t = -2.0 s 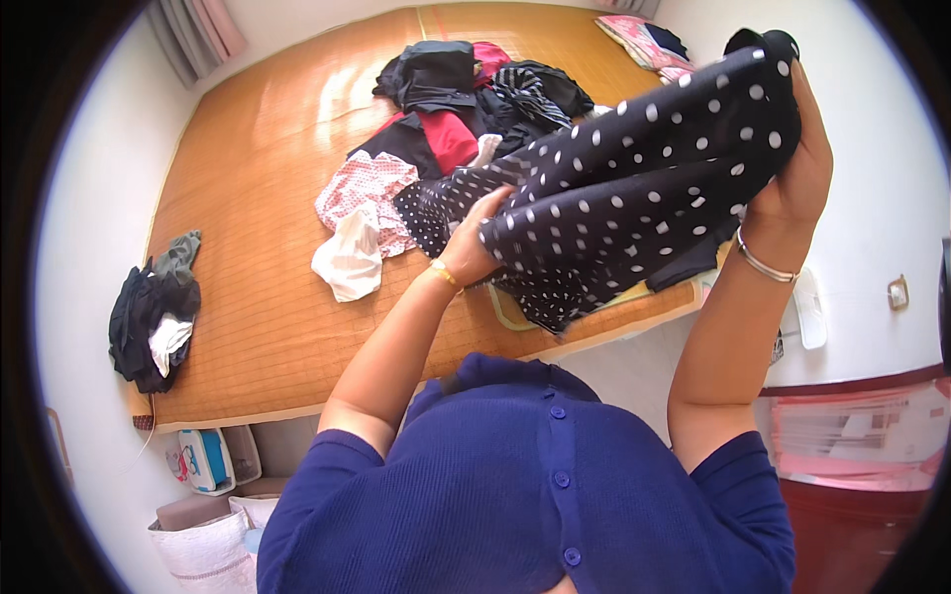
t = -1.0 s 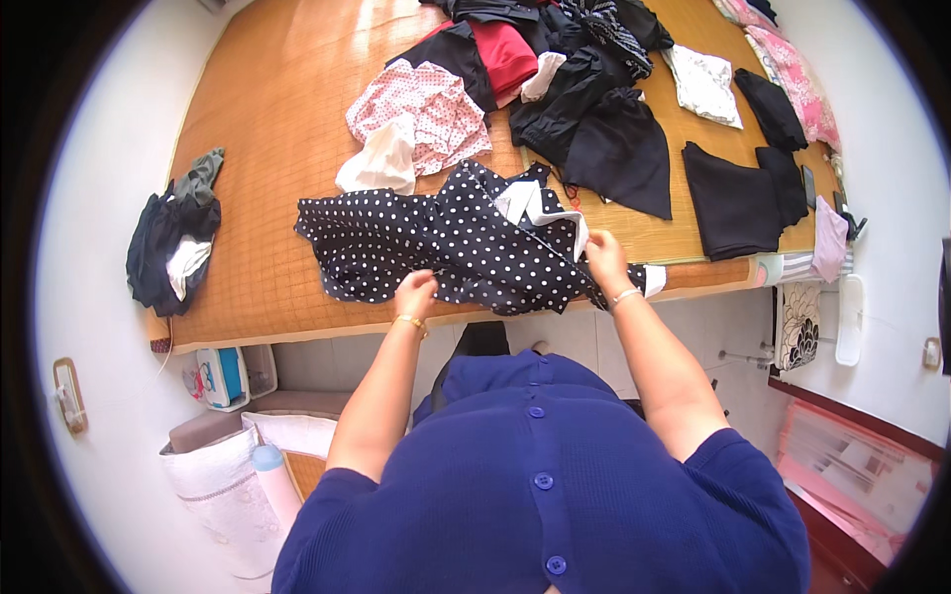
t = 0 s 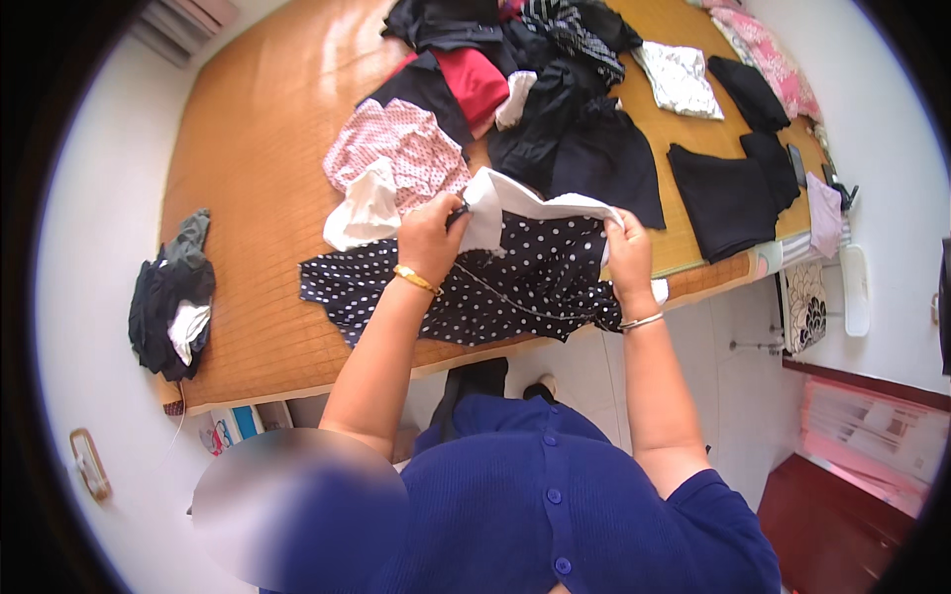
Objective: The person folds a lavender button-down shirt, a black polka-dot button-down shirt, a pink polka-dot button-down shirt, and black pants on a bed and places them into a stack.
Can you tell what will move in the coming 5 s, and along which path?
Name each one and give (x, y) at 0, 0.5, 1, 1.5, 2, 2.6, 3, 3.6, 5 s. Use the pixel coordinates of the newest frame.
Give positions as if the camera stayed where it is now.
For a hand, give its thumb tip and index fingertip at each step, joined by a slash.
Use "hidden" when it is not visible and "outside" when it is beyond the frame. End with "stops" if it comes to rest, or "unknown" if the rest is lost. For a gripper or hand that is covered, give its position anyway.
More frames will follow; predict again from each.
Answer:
black polka-dot shirt with white collar: (498, 279) (563, 593) outside (406, 174) (417, 208) (421, 229) (416, 233) (401, 238) (421, 212)
left hand: (469, 216)/(458, 209) (224, 558)/(183, 546) unknown
right hand: (609, 219)/(600, 212) (779, 495)/(857, 456) unknown

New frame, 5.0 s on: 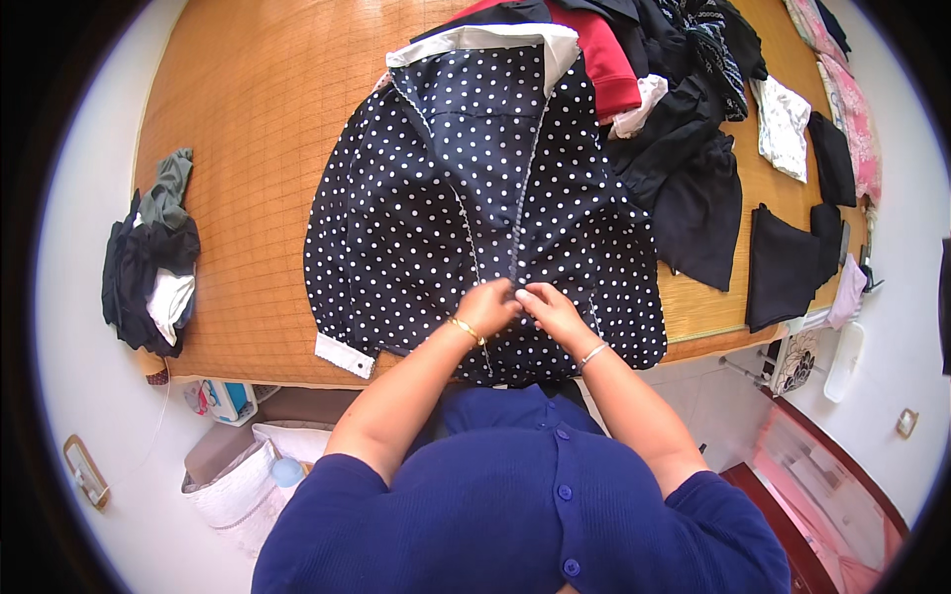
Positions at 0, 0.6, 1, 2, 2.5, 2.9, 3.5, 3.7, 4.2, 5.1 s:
black polka-dot shirt with white collar: (483, 208) (512, 200) (529, 213) (494, 199) (493, 223) (482, 232) (477, 240) (486, 239) (484, 249) (491, 241)
left hand: (519, 308)/(506, 299) (536, 207)/(533, 200) (542, 141)/(509, 139) (423, 107)/(393, 88) (479, 138)/(487, 111) (384, 306)/(382, 292) (373, 341)/(367, 332) (439, 369)/(445, 356) (445, 394)/(447, 391) (507, 339)/(507, 331)
right hand: (522, 294)/(527, 293) (592, 268)/(600, 255) (581, 294)/(588, 284) (491, 332)/(482, 320) (483, 348)/(490, 326) (493, 354)/(500, 352) (583, 363)/(582, 356) (615, 343)/(629, 337) (618, 351)/(627, 339) (652, 226)/(652, 222)

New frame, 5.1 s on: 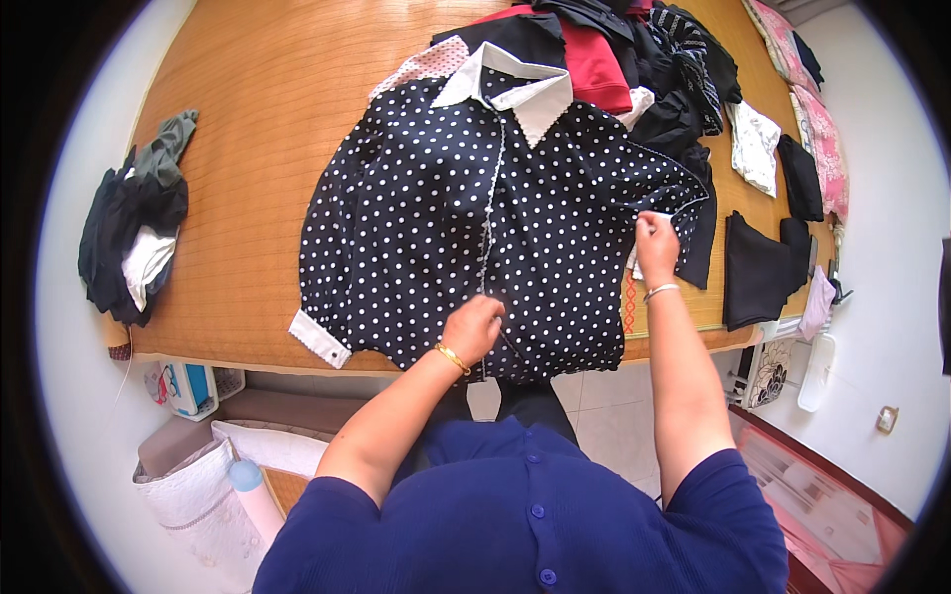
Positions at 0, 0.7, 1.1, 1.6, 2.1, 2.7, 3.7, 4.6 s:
black polka-dot shirt with white collar: (490, 223) (558, 211) (555, 203) (492, 233) (483, 242) (483, 237) (495, 222) (434, 215)
left hand: (498, 321)/(499, 313) (599, 108)/(599, 106) (587, 159)/(593, 146) (536, 371)/(536, 363) (527, 342)/(511, 335) (498, 366)/(488, 366) (524, 377)/(522, 373) (315, 298)/(315, 302)
right hand: (641, 221)/(640, 218) (686, 180)/(685, 180) (687, 164)/(689, 155) (534, 227)/(518, 220) (516, 217)/(514, 219) (510, 190)/(508, 189) (525, 144)/(533, 139) (316, 326)/(308, 292)

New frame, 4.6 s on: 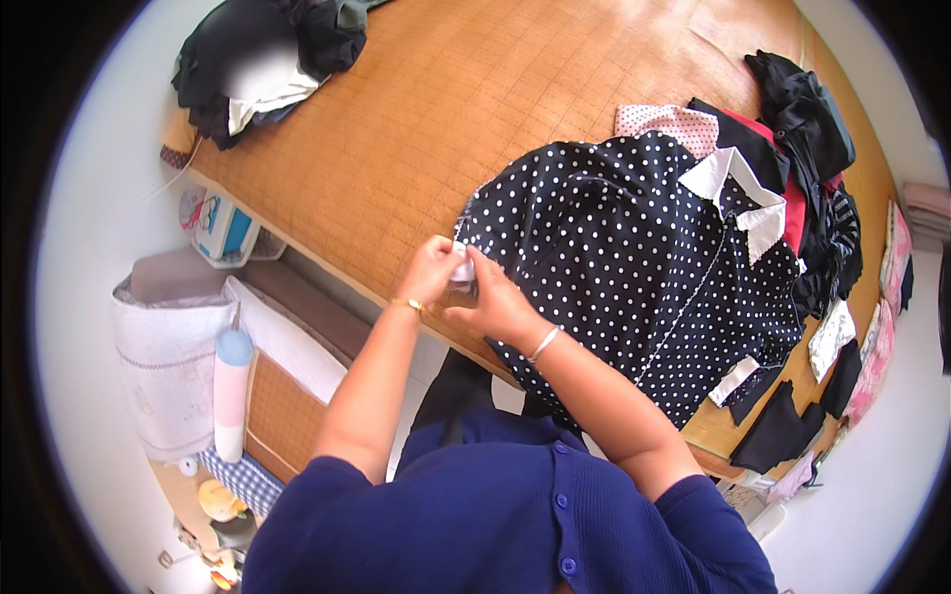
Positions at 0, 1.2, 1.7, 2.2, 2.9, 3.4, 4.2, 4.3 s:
black polka-dot shirt with white collar: (632, 267) (684, 302) (707, 312) (779, 339) (678, 283) (686, 277) (666, 354) (655, 352)
left hand: (460, 254)/(456, 257) (611, 255)/(621, 244) (736, 363)/(743, 357) (834, 390)/(837, 383) (627, 162)/(625, 137) (651, 183)/(674, 147) (586, 304)/(606, 300) (565, 323)/(585, 319)
right hand: (461, 290)/(471, 252) (752, 297)/(759, 286) (724, 389)/(734, 386) (727, 359)/(736, 346) (710, 339)/(710, 330) (770, 259)/(789, 246) (719, 404)/(724, 397) (704, 416)/(706, 407)

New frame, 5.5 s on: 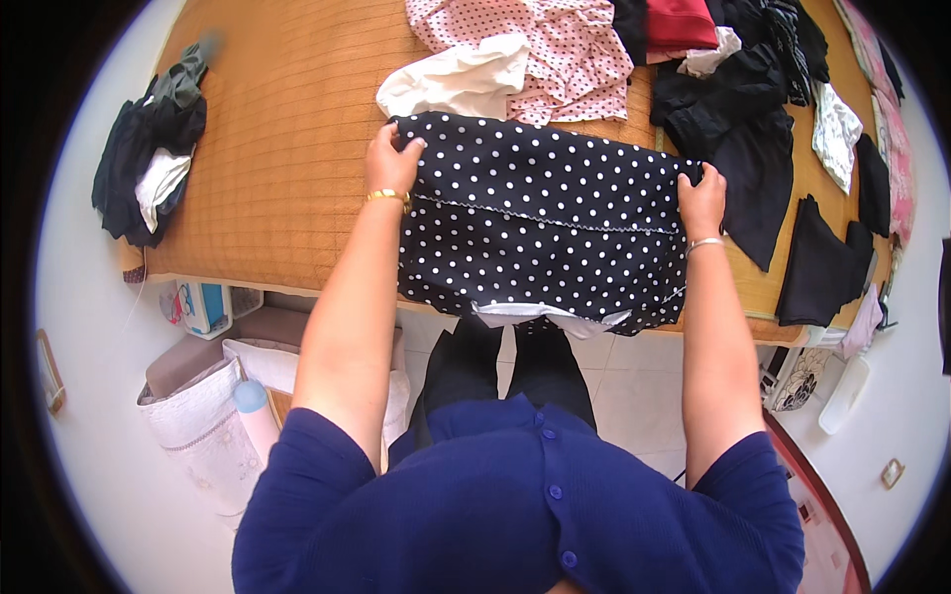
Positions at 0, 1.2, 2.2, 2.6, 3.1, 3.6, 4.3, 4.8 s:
black polka-dot shirt with white collar: (542, 223) (468, 240) (524, 225) (551, 220) (651, 283) (642, 255) (650, 248) (810, 382)
left hand: (418, 142)/(402, 131) (421, 299)/(399, 288) (423, 168)/(413, 164) (415, 161)/(415, 151) (692, 215)/(691, 197) (561, 195)/(538, 167) (574, 287)/(574, 261) (784, 337)/(775, 321)
right hand: (691, 174)/(706, 165) (495, 309)/(499, 313) (435, 318)/(459, 280) (444, 294)/(453, 274) (583, 326)/(584, 304) (656, 316)/(670, 317) (649, 295)/(641, 286) (830, 369)/(820, 356)

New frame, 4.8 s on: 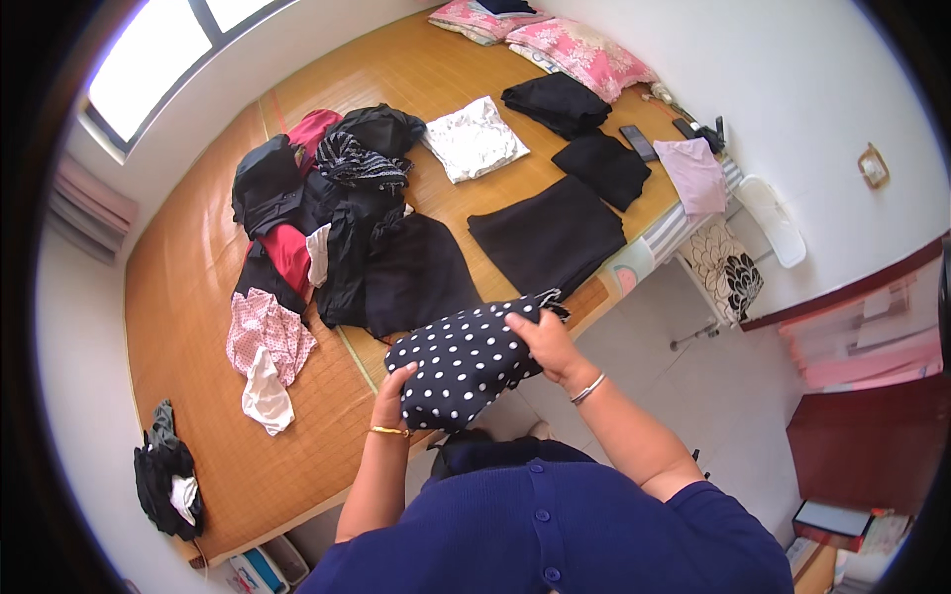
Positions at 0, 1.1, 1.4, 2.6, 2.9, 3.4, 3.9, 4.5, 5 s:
black polka-dot shirt with white collar: (465, 361) (476, 130) (478, 141) stops
pink polka-dot shirt: (269, 333) (269, 333) (269, 333) (269, 333) (269, 333) (296, 336) (391, 335) (436, 341) (432, 351)
left hand: (413, 366)/(425, 357) (461, 160)/(448, 163) (466, 184)/(445, 187) (359, 297)/(363, 295) (313, 351)/(302, 351) (344, 351)/(339, 347) (359, 396)/(355, 393) (457, 378)/(449, 360) (472, 329)/(478, 312)
right hand: (509, 316)/(506, 317) (510, 138)/(511, 142) (519, 157)/(525, 148) (362, 235)/(360, 234) (298, 296)/(295, 287) (349, 321)/(348, 325) (456, 302)/(451, 306) (496, 353)/(503, 348) (505, 375)/(502, 370)

